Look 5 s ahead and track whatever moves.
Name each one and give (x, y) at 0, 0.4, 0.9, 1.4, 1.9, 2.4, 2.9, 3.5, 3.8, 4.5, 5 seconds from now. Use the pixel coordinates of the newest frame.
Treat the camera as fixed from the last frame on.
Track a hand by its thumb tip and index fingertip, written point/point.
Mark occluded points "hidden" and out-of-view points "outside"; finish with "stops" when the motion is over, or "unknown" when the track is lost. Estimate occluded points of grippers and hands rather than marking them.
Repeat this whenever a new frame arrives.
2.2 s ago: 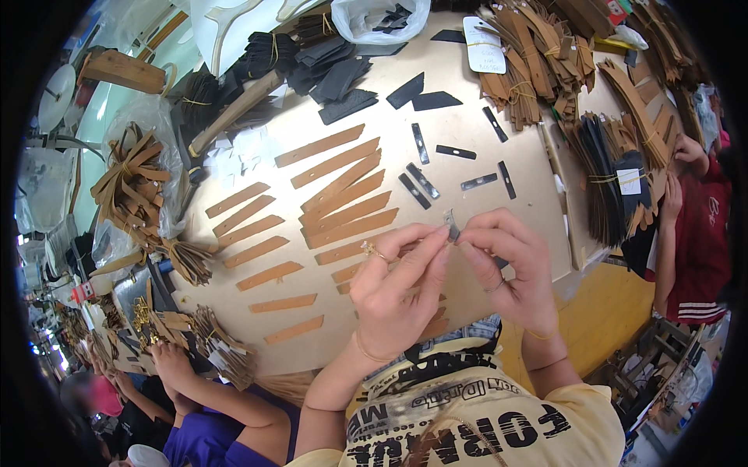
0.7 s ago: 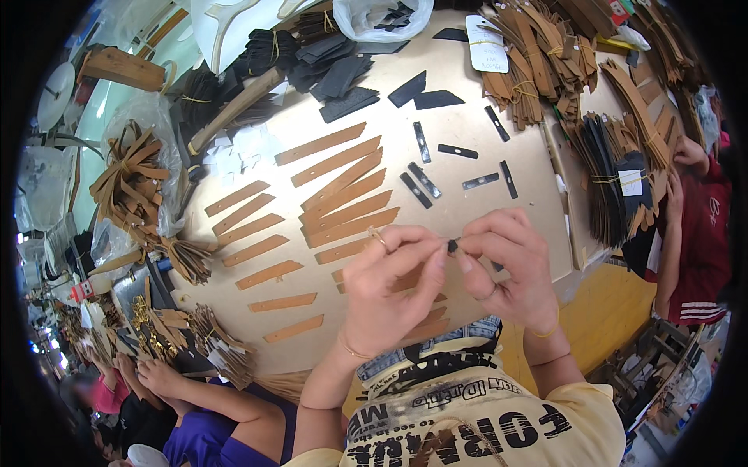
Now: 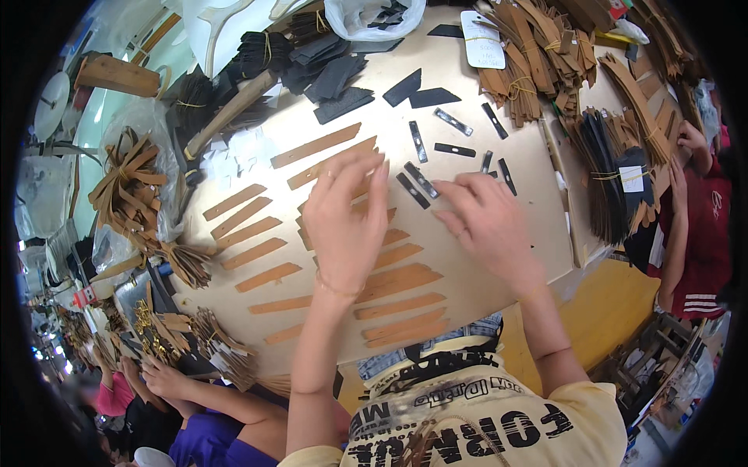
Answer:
black slotted strip: (421, 180) (429, 186) (449, 239) (477, 229) (456, 241) (439, 207) (435, 208) (357, 152) (445, 166) stops
black slotted strip: hidden hidden hidden hidden hidden hidden hidden (497, 158) (469, 153) stops
black slotted strip: hidden hidden hidden (469, 205) (469, 205) (469, 205) (469, 205) (469, 205) (469, 203) (423, 240) (429, 225)
left hand: (382, 172)/(378, 162) (415, 227)/(411, 215) (455, 255)/(441, 205) (449, 242)/(446, 208) (424, 246)/(432, 238) (421, 240)/(423, 225) (424, 241)/(424, 226) (337, 171)/(338, 163) (417, 172)/(419, 153) (401, 254)/(402, 237) (423, 251)/(427, 228)
right hand: (443, 210)/(449, 193) (457, 200)/(457, 194) (470, 243)/(472, 234) (507, 234)/(500, 236) (479, 234)/(476, 230) (439, 246)/(441, 232) (441, 242)/(443, 230) (502, 195)/(506, 184) (480, 212)/(490, 200) (442, 236)/(455, 228) (441, 255)/(439, 240)

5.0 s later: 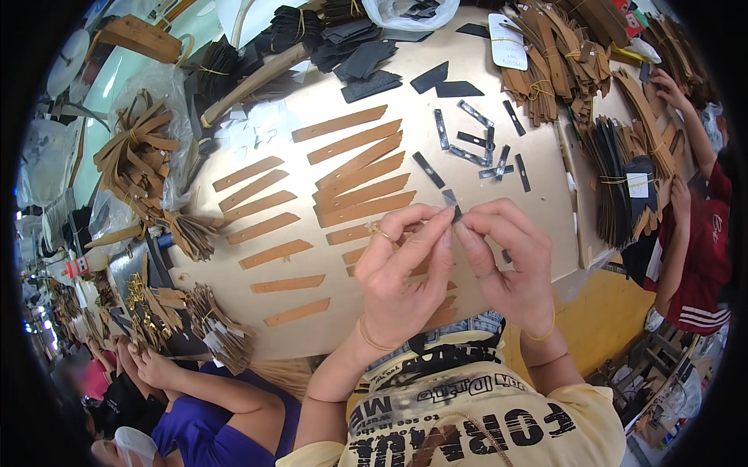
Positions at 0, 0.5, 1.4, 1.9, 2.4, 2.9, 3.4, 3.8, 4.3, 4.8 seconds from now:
black slotted strip: (452, 205) (454, 214) (453, 215) (365, 180) (426, 184) (411, 182) (419, 183) (417, 197) (369, 180) (438, 185)
left hand: (444, 232)/(451, 207) (441, 233)/(448, 211) (440, 230)/(445, 211) (349, 196)/(353, 184) (414, 206)/(411, 182) (399, 218)/(396, 192) (412, 219)/(413, 192) (397, 221)/(402, 202) (347, 204)/(347, 188) (425, 219)/(430, 193)
right hand: (462, 237)/(462, 221) (461, 234)/(464, 225) (459, 234)/(460, 223) (563, 164)/(556, 155) (464, 206)/(460, 198) (417, 224)/(414, 208) (431, 222)/(427, 202) (431, 223)/(429, 215) (505, 158)/(512, 160) (442, 223)/(445, 207)

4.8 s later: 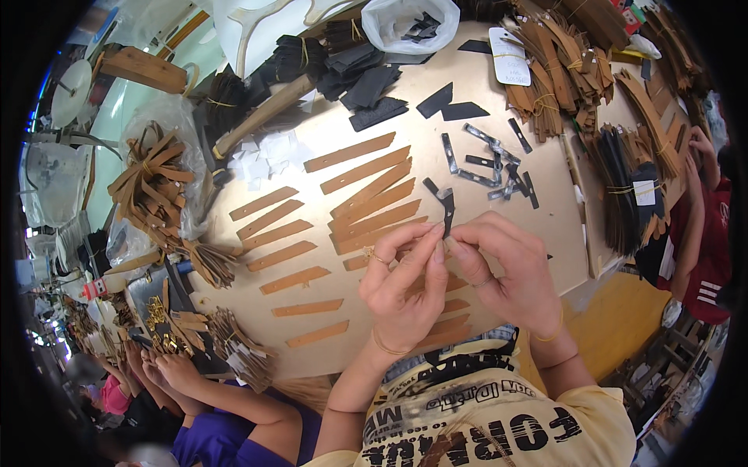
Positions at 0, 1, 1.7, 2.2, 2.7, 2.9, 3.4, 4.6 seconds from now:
black slotted strip: (448, 214) (386, 148) (492, 123) stops
black slotted strip: (435, 191) (435, 191) (441, 205) (417, 230) (428, 238) (427, 235) (425, 243) (448, 231)
left hand: (436, 246)/(440, 222) (380, 181)/(378, 163) (399, 230)/(397, 215) (409, 256)/(410, 239) (413, 268)/(418, 250) (415, 268)/(421, 249) (398, 257)/(401, 243) (436, 265)/(440, 245)
right hand: (452, 250)/(455, 235) (526, 202)/(534, 205) (457, 212)/(459, 208) (460, 234)/(465, 225) (433, 271)/(435, 262) (431, 269)/(434, 260) (442, 267)/(444, 259) (450, 270)/(453, 261)

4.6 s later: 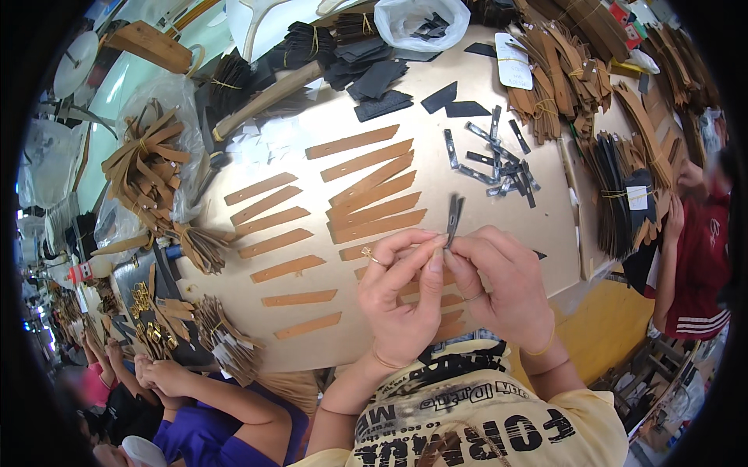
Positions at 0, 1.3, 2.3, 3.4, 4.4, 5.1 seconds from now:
black slotted strip: (452, 219) (405, 207) (432, 212) (450, 221) (429, 332) (398, 366)
black slotted strip: hidden hidden (459, 209) (546, 192) stops
left hand: (436, 255)/(441, 235) (383, 232)/(383, 213) (415, 246)/(416, 228) (438, 254)/(442, 233) (420, 326)/(435, 318) (399, 357)/(397, 349)
right hand: (450, 260)/(454, 252) (499, 220)/(501, 217) (482, 232)/(480, 224) (453, 254)/(453, 240) (458, 311)/(440, 303) (424, 356)/(416, 335)

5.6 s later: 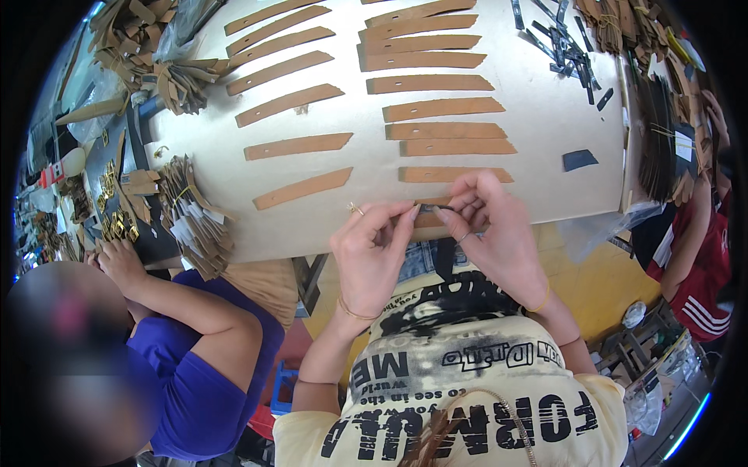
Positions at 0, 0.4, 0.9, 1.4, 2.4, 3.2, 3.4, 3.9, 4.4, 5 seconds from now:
black slotted strip: (434, 207) (428, 206) (426, 206) (419, 206) (431, 192) (450, 192) (447, 187) (438, 189) stops
left hand: (409, 214)/(406, 206) (409, 213)/(406, 206) (408, 213)/(407, 205) (389, 212)/(392, 198) (410, 211)/(400, 206) (439, 212)/(435, 208) (430, 206)/(423, 202) (416, 199)/(407, 200) (415, 198)/(407, 198) (386, 219)/(417, 190)
right hand: (446, 214)/(452, 193) (450, 211)/(459, 180) (449, 211)/(463, 187) (447, 209)/(459, 187) (458, 204)/(465, 174) (463, 202)/(468, 179) (463, 202)/(468, 175) (462, 202)/(469, 174) (464, 203)/(470, 174) (464, 206)/(456, 193)

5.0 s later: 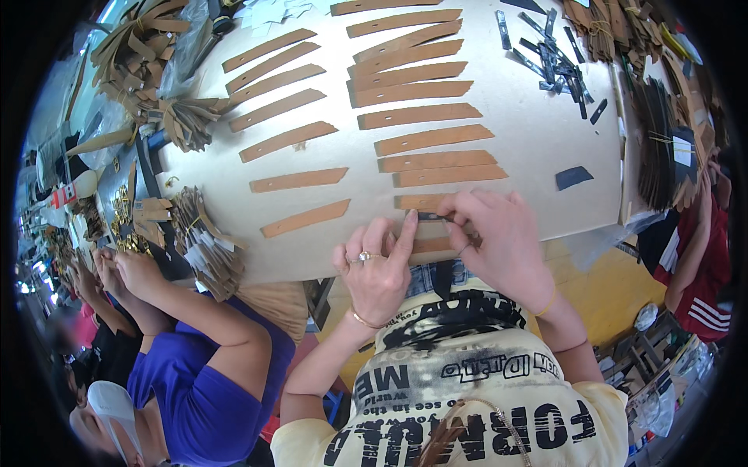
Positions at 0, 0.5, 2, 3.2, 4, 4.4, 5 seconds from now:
black slotted strip: (598, 111) (598, 111) (598, 111) (595, 115) (465, 267) (434, 283) (426, 252)
left hand: (386, 242)/(414, 215) (385, 240)/(411, 214) (419, 247)/(402, 218) (392, 213)/(349, 186) (435, 281)/(437, 258) (419, 285)/(418, 270) (412, 256)/(408, 254)
right hand: (458, 229)/(450, 218) (442, 247)/(439, 217) (499, 221)/(530, 173) (580, 125)/(610, 80) (503, 265)/(541, 183) (461, 284)/(487, 229) (444, 258)/(456, 210)

